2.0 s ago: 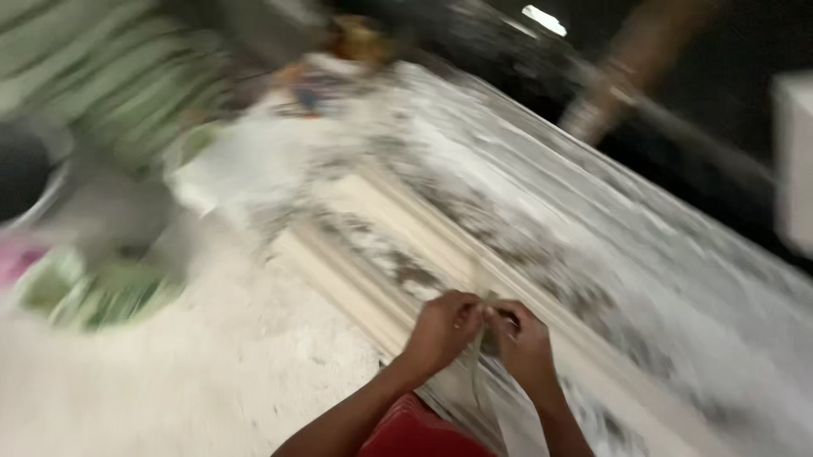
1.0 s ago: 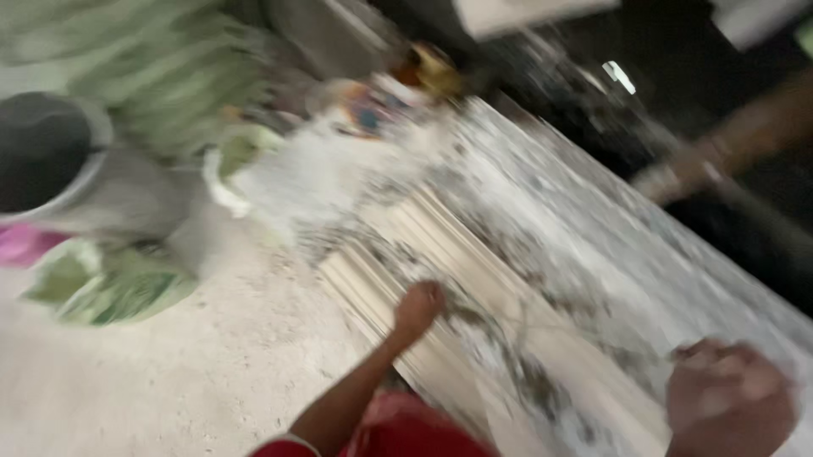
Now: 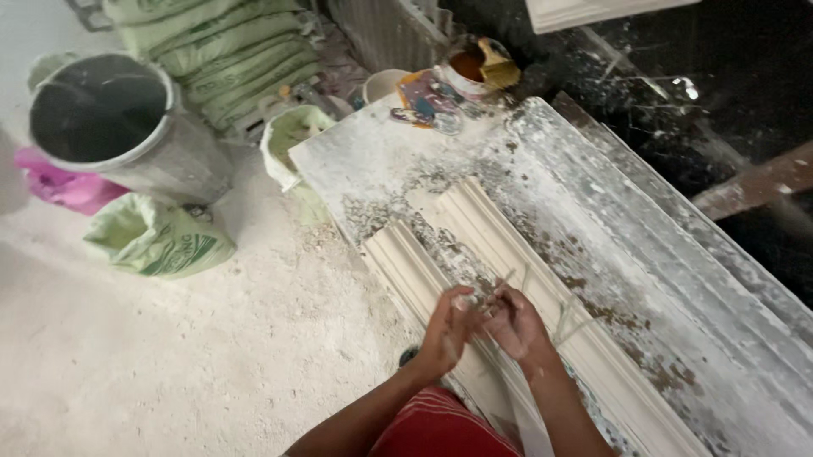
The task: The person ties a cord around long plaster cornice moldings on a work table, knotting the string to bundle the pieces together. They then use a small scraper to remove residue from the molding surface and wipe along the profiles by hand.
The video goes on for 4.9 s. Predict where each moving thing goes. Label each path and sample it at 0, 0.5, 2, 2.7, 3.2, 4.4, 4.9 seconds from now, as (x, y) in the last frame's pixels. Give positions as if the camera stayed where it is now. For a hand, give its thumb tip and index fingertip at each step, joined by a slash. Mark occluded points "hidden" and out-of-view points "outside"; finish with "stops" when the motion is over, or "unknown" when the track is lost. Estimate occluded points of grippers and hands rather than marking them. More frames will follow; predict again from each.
pale green cord piece: (489, 294) (469, 293) (490, 301) (520, 321) (529, 335) (531, 364) (548, 372)
left hand: (468, 311)/(480, 292) (450, 282)/(463, 294) (482, 306)/(491, 288) (512, 320)/(514, 318) (517, 351)/(520, 345) (531, 350)/(531, 359) (545, 361)/(547, 358)
right hand: (506, 287)/(497, 290) (484, 278)/(466, 280) (495, 298)/(483, 305) (542, 335)/(527, 323) (532, 332)/(517, 332) (542, 360)/(547, 358) (550, 373)/(559, 375)

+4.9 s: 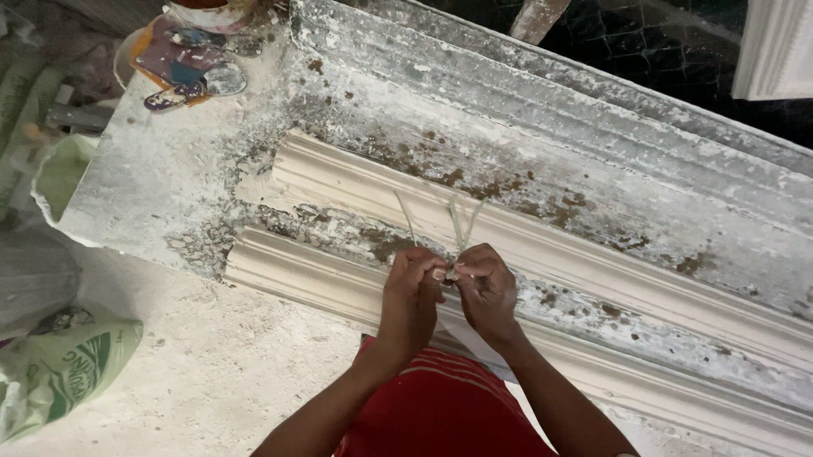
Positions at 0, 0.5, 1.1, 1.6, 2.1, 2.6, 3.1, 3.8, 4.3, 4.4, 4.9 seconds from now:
pale green cord piece: (450, 273) (444, 270) (438, 263) (449, 270) (442, 269) (455, 289) (439, 270) (443, 275) (421, 286) (420, 288) (456, 276)
left hand: (439, 269)/(442, 264) (438, 274)/(446, 267) (434, 271)/(437, 269) (447, 281)/(445, 270) (431, 277)/(440, 270) (434, 285)/(423, 304) (424, 270)/(434, 262) (420, 272)/(426, 281) (412, 265)/(416, 261) (412, 256)/(417, 255) (458, 300)/(454, 302)
right hand: (455, 269)/(461, 269) (448, 266)/(447, 260) (445, 265)/(439, 262) (457, 265)/(455, 263) (445, 272)/(439, 252) (487, 285)/(483, 302) (458, 272)/(456, 273) (478, 273)/(468, 286) (452, 294)/(443, 300) (432, 308)/(434, 309) (478, 263)/(472, 264)

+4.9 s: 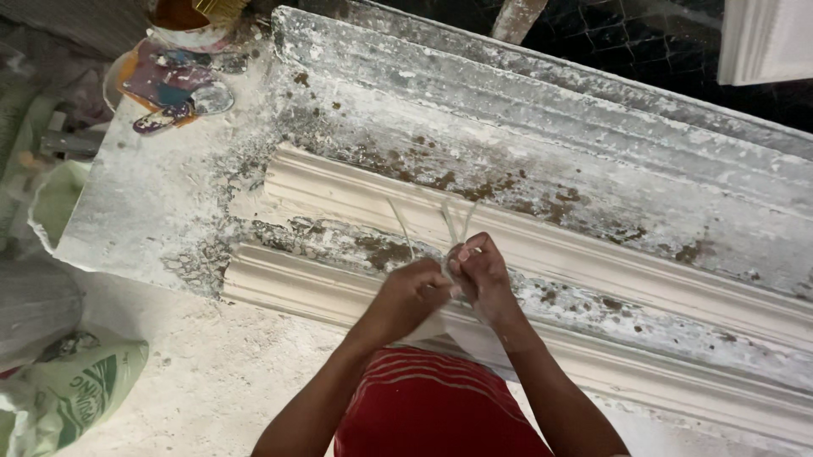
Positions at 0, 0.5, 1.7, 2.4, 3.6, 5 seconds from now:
pale green cord piece: (450, 269) (462, 258) (410, 207) stops
pale green cord piece: (403, 230) (403, 230) (403, 230) (426, 246) (550, 313) (507, 316)
left hand: (452, 292)/(449, 294) (444, 256)/(450, 264) (389, 232)/(395, 225) (439, 241)/(454, 247) (532, 316)/(534, 321) (487, 299)/(488, 300)
right hand: (470, 254)/(465, 256) (480, 241)/(484, 240) (459, 276)/(456, 268) (448, 293)/(436, 285) (560, 312)/(535, 300) (522, 343)/(521, 325)

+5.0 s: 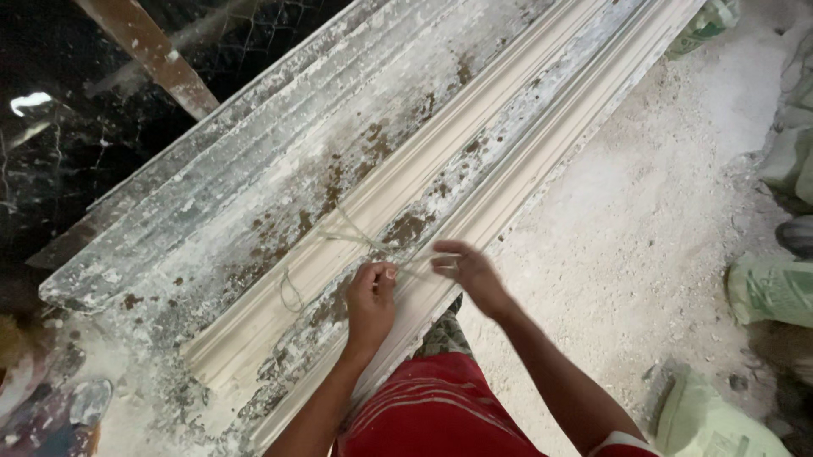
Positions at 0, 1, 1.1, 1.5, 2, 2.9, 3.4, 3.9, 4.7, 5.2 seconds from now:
pale green cord piece: (406, 268) (406, 270) (406, 275) (411, 308) (387, 295) (388, 282) (390, 283) (396, 290) (399, 292) (379, 293)
left hand: (392, 272)/(395, 271) (409, 303)/(406, 290) (413, 314)/(417, 304) (415, 329)/(415, 316) (379, 284)/(392, 288) (388, 296)/(391, 286) (388, 289)/(395, 289) (396, 295)/(396, 291) (396, 308)/(404, 321) (364, 294)/(373, 285)
right hand: (444, 261)/(433, 252) (411, 282)/(412, 290) (414, 294)/(413, 297) (420, 320)/(413, 324) (393, 289)/(398, 289) (398, 286)/(395, 281) (397, 288)/(397, 281) (405, 287)/(401, 284) (412, 284)/(412, 305) (402, 278)/(396, 287)

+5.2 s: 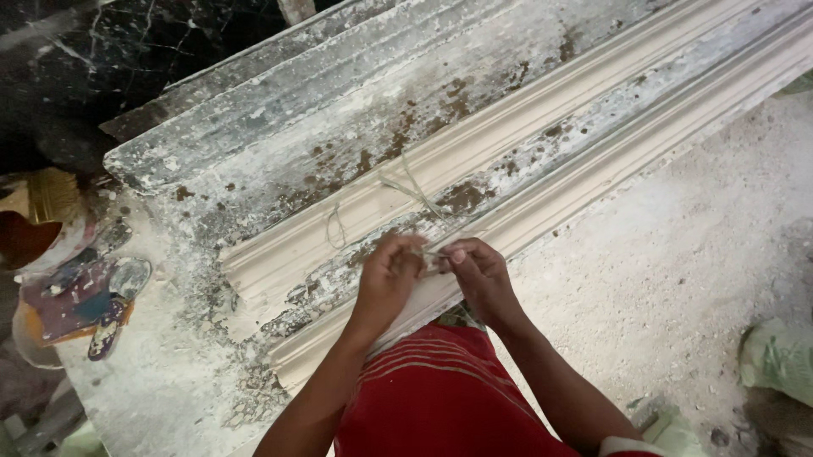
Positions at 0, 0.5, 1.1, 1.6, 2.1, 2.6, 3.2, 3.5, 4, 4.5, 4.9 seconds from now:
pale green cord piece: (432, 258) (442, 265) (446, 270) (399, 264) (408, 269) (414, 271) (385, 275) (392, 273) (375, 265) (332, 217) (328, 217)
pale green cord piece: (415, 184) (415, 184) (415, 184) (415, 184) (415, 184) (415, 184) (415, 184) (415, 184) (415, 184) (424, 199) (411, 247)
left hand: (413, 255)/(424, 247) (434, 270)/(444, 268) (436, 298)/(442, 297) (386, 249)/(391, 251) (402, 261)/(405, 269) (406, 281)/(415, 293) (375, 258)/(376, 258) (396, 283)/(409, 287) (374, 256)/(373, 261) (346, 240)/(343, 233) (399, 244)/(399, 234)
right hand: (456, 249)/(447, 256) (454, 260)/(456, 269) (462, 251)/(465, 255) (433, 275)/(436, 279) (431, 261)/(433, 262) (435, 250)/(439, 252) (415, 266)/(420, 267) (422, 254)/(423, 258) (403, 261)/(408, 264) (447, 224)/(454, 213) (432, 259)/(431, 255)

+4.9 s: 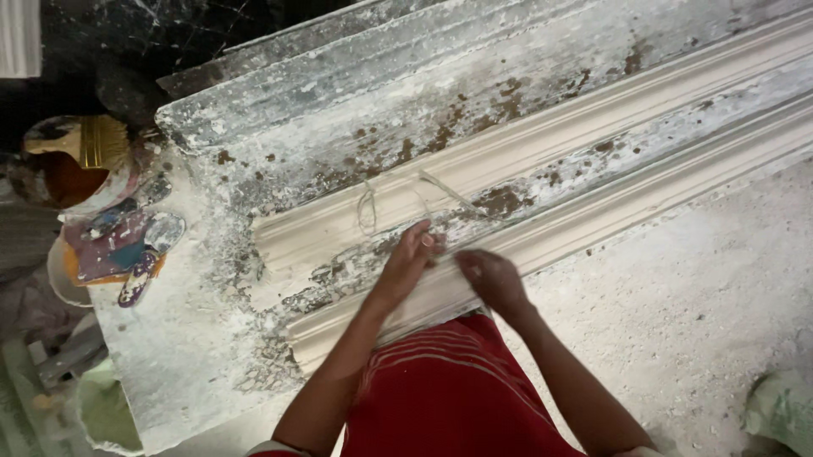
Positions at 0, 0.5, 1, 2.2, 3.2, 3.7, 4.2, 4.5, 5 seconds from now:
pale green cord piece: (443, 244) (460, 237) (493, 226) (490, 203) (488, 226) (500, 222) (515, 218) (517, 212) (494, 212)
left hand: (429, 238)/(430, 227) (444, 244)/(450, 247) (474, 248)/(471, 247) (448, 214)/(447, 212) (495, 260)/(500, 261) (479, 232)/(485, 234) (489, 223)/(482, 219) (490, 226)/(497, 216) (479, 228)/(481, 224)
right hand: (459, 257)/(458, 253) (478, 231)/(479, 214) (499, 215)/(484, 214) (499, 197)/(481, 194) (497, 244)/(479, 257) (487, 227)/(491, 225) (501, 224)/(519, 220) (504, 220)/(516, 217) (481, 222)/(482, 213)

